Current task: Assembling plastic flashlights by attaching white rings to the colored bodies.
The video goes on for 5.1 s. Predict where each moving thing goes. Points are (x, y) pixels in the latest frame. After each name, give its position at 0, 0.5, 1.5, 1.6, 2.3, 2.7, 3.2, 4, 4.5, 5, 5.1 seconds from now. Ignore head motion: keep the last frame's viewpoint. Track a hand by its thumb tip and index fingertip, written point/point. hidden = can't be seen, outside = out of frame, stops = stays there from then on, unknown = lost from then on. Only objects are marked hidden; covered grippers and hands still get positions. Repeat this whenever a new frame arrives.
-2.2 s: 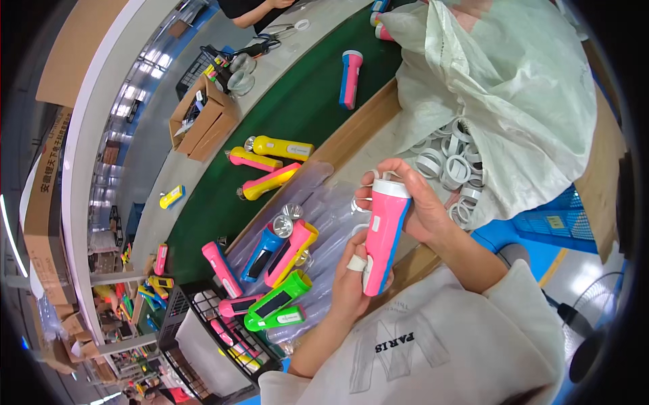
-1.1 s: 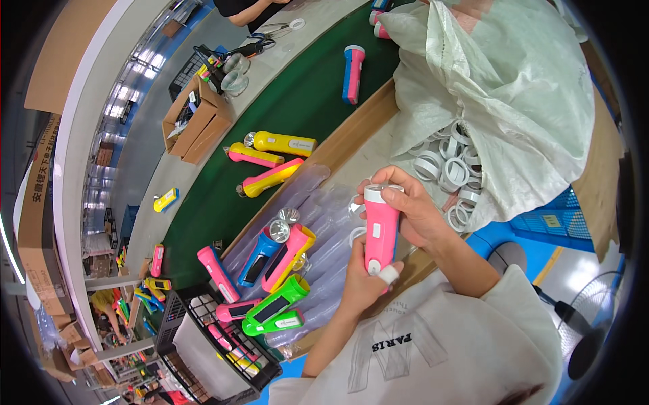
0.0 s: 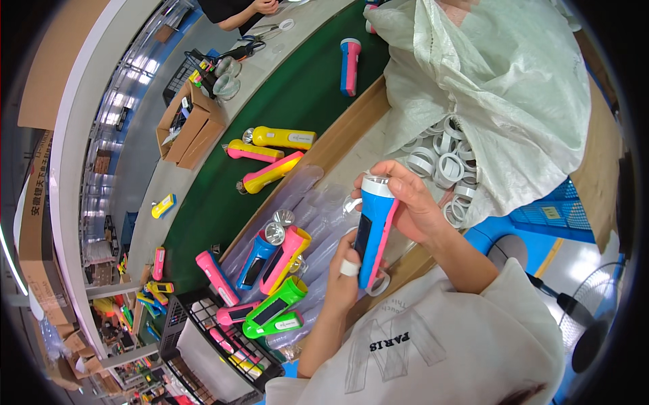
pink and blue flashlight: (373, 233) (374, 230) (376, 223) (374, 226) (388, 244) (381, 231) (345, 136) (361, 81) stops
yellow and pink flashlight: (283, 138) (283, 138) (283, 138) (283, 138) (283, 138) (283, 138) (283, 138) (283, 138) (308, 103) (261, 157) (240, 163)
white plastic ring: (378, 186) (379, 194) (380, 187) (380, 185) (387, 199) (385, 196) (342, 95) (373, 60) stops
clear round lens: hidden hidden hidden hidden hidden hidden hidden (339, 199) (362, 180) (359, 182) (356, 186)
left hand: (366, 249)/(363, 228) (387, 255)/(360, 229) (389, 256)/(375, 234) (379, 251)/(367, 231) (380, 287)/(410, 258) (395, 263)/(377, 241) (332, 144)/(343, 151) (323, 206)/(327, 195) (306, 111)/(307, 91) (261, 173)/(269, 149) (249, 178)/(240, 154)
right hand: (396, 178)/(371, 176) (381, 182)/(371, 177) (378, 184)/(377, 184) (393, 168)/(377, 176) (402, 198)/(388, 200) (375, 199)/(380, 195) (418, 174)/(421, 159) (371, 207)/(372, 193) (371, 198)/(361, 158) (367, 202)/(354, 164) (363, 208)/(351, 165)

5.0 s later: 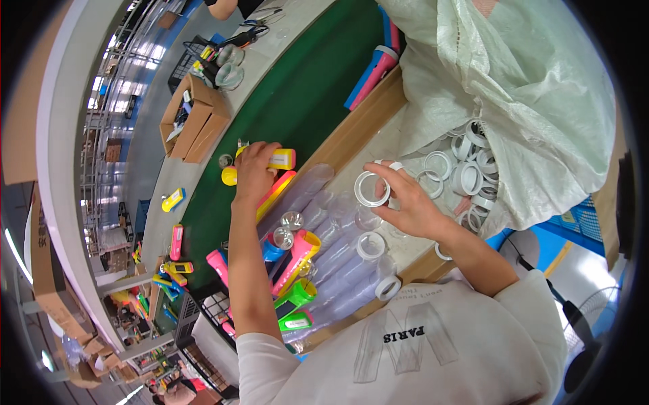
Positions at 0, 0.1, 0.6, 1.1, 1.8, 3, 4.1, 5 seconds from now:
yellow and pink flashlight: (268, 158) (244, 170) (256, 287) (267, 339) (284, 303) (337, 254) (361, 242) (363, 245)
white plastic ring: (372, 188) (368, 192) (355, 211) (355, 240) (362, 248) (389, 215) (406, 205) hidden
clear round lens: (372, 188) (368, 191) (355, 209) (356, 236) hidden hidden hidden hidden
left hand: (269, 170)/(277, 146) (256, 179)/(245, 155) (270, 282)/(239, 217) (298, 327)/(248, 294) (305, 301)/(255, 255) (313, 256)/(330, 234) (338, 253)/(357, 224) (331, 260)/(345, 232)
right hand: (380, 209)/(367, 170) (375, 214)/(363, 169) (356, 232)/(350, 174) (363, 259)/(343, 214) (370, 267)/(344, 227) (369, 189)/(356, 192) (386, 177)/(374, 202) (393, 194)/(376, 196)

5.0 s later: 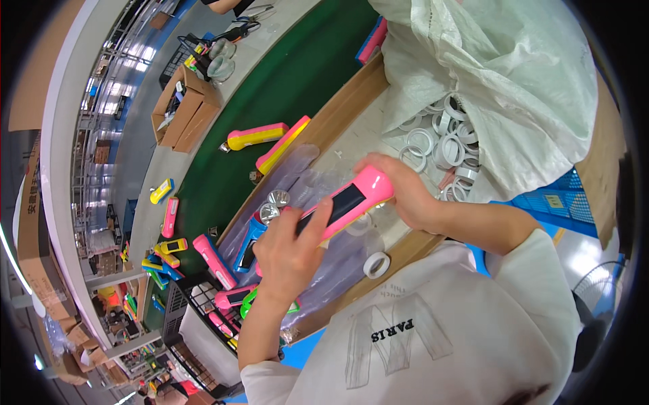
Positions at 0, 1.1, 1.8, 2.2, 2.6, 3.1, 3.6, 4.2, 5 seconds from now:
yellow and pink flashlight: (343, 205) (329, 232) (208, 356) (227, 299) (282, 248) (222, 159) (219, 164) stops
yellow and pink flashlight: (282, 145) (282, 145) (282, 145) (282, 145) (282, 145) (282, 145) (282, 145) (282, 145) (251, 124)
white plastic ring: hidden (354, 183) (304, 240) (310, 187) (311, 181) (223, 131) (255, 109) stops
white plastic ring: hidden hidden hidden hidden hidden hidden (405, 163) (371, 168) (349, 176)
clear round lens: hidden hidden hidden hidden hidden hidden (301, 157) (371, 168) (349, 176)
left hand: (314, 235)/(326, 202) (366, 247)/(330, 217) (340, 269)/(323, 219) (335, 249)/(347, 213) (354, 241)/(356, 216) (240, 172)/(222, 156) (298, 172)/(302, 160) (342, 146)/(332, 140) (242, 160)/(283, 127)
right hand: (371, 161)/(356, 168) (360, 156)/(342, 163) (354, 181)/(341, 185) (361, 133)/(326, 149) (348, 149)/(328, 153) (383, 219)/(386, 196) (405, 179)/(407, 165) (373, 189)/(368, 145) (353, 201)/(345, 148)

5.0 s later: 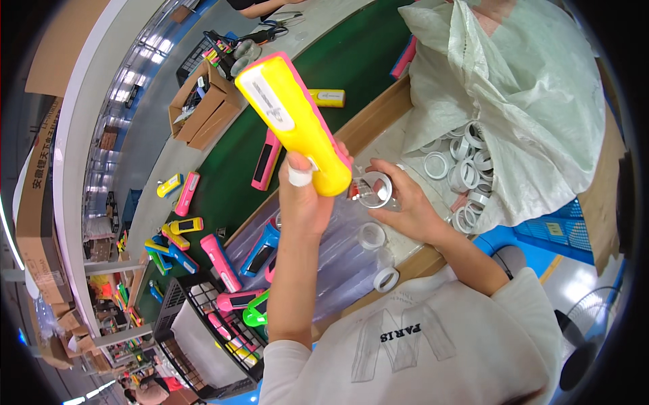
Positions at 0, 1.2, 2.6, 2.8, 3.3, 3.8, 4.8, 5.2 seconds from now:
yellow and pink flashlight: (297, 126) (288, 251) (348, 234) (356, 212) (373, 232) (385, 233) (395, 253) (379, 225)
white plastic ring: (374, 189) (370, 226) hidden (381, 174) (372, 181) (392, 193) (403, 198) (384, 187)
clear round lens: (374, 189) (369, 229) hidden hidden hidden (395, 195) hidden hidden
left hand: (287, 160)/(322, 133) (311, 270)/(318, 229) (346, 262)/(330, 233) (353, 239)/(341, 216) (390, 264)/(367, 228) (399, 270)/(377, 234) (395, 293)/(412, 250) (389, 261)/(378, 229)
right hand: (374, 214)/(373, 162) (374, 250)/(366, 221) (378, 197)/(358, 193) (375, 156)/(358, 169) (381, 171)/(367, 164) (386, 206)/(400, 197) (426, 194)/(406, 192) (395, 178)/(388, 179)

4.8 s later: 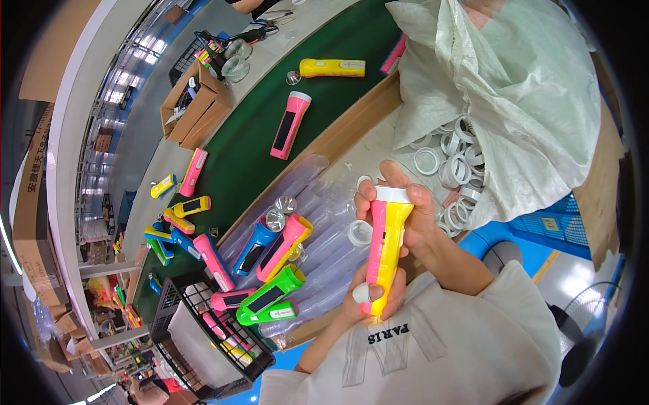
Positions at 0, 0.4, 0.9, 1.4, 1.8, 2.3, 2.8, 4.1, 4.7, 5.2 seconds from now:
yellow and pink flashlight: (386, 250) (373, 224) (254, 159) (226, 168) stops
yellow and pink flashlight: (332, 68) (332, 68) (332, 68) (332, 68) (332, 68) (332, 68) (364, 44) (331, 251) (299, 303) (282, 263)
white plastic ring: (393, 195) (378, 187) (257, 129) (219, 144) stops
white plastic ring: hidden hidden hidden hidden (421, 168) (367, 163) (384, 144) (363, 191) (349, 209) (359, 225)
clear round lens: hidden hidden hidden hidden (341, 174) (352, 159) (384, 144) (363, 191) (349, 209) hidden
left hand: (386, 290)/(403, 247) (381, 259)/(370, 226) (265, 185)/(243, 161) (349, 194)/(350, 188) (336, 179)/(334, 174) (338, 164)/(339, 159) (355, 72)/(351, 55) (342, 245)/(324, 198) (323, 307)/(303, 267) (287, 262)/(227, 228)
right hand: (415, 191)/(395, 189) (384, 175)/(378, 176) (407, 178)/(416, 162) (415, 170)/(419, 159) (430, 177)/(427, 166) (372, 184)/(379, 167) (384, 168)/(388, 126) (360, 209)/(354, 159) (360, 226)/(346, 189) (361, 247)/(344, 201)

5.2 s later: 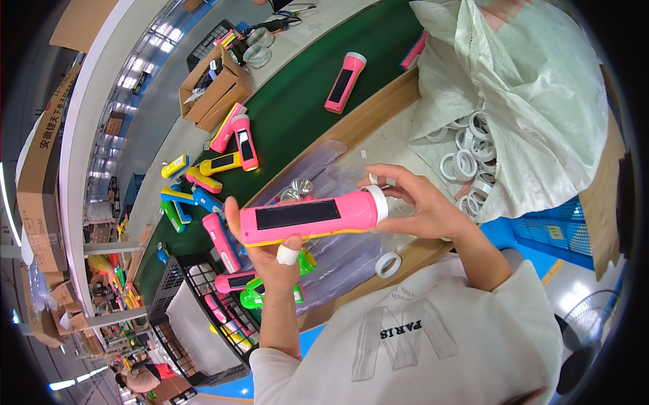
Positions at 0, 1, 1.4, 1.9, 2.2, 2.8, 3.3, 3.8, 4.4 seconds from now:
yellow and pink flashlight: (311, 216) (356, 216) (364, 207) (375, 199) (384, 207) (383, 230) (377, 213) (402, 222) (368, 180)
white plastic ring: (377, 205) (387, 195) (388, 181) (391, 170) (388, 175) (401, 196) (384, 171) (408, 185) (371, 144)
left hand: (303, 235)/(243, 199) (337, 247)/(348, 216) (351, 240)/(351, 209) (365, 229)/(353, 200) (389, 241)/(356, 209) (405, 259)/(386, 229) (360, 224)/(374, 213) (399, 273)/(417, 246) (364, 206)/(364, 193)
right hand: (377, 227)/(364, 179) (379, 167)/(359, 183) (381, 160)/(365, 176) (390, 140)/(368, 162) (397, 167)/(373, 156) (404, 198)/(408, 191) (396, 161)/(380, 161) (425, 178)/(415, 181) (419, 150)/(428, 139)

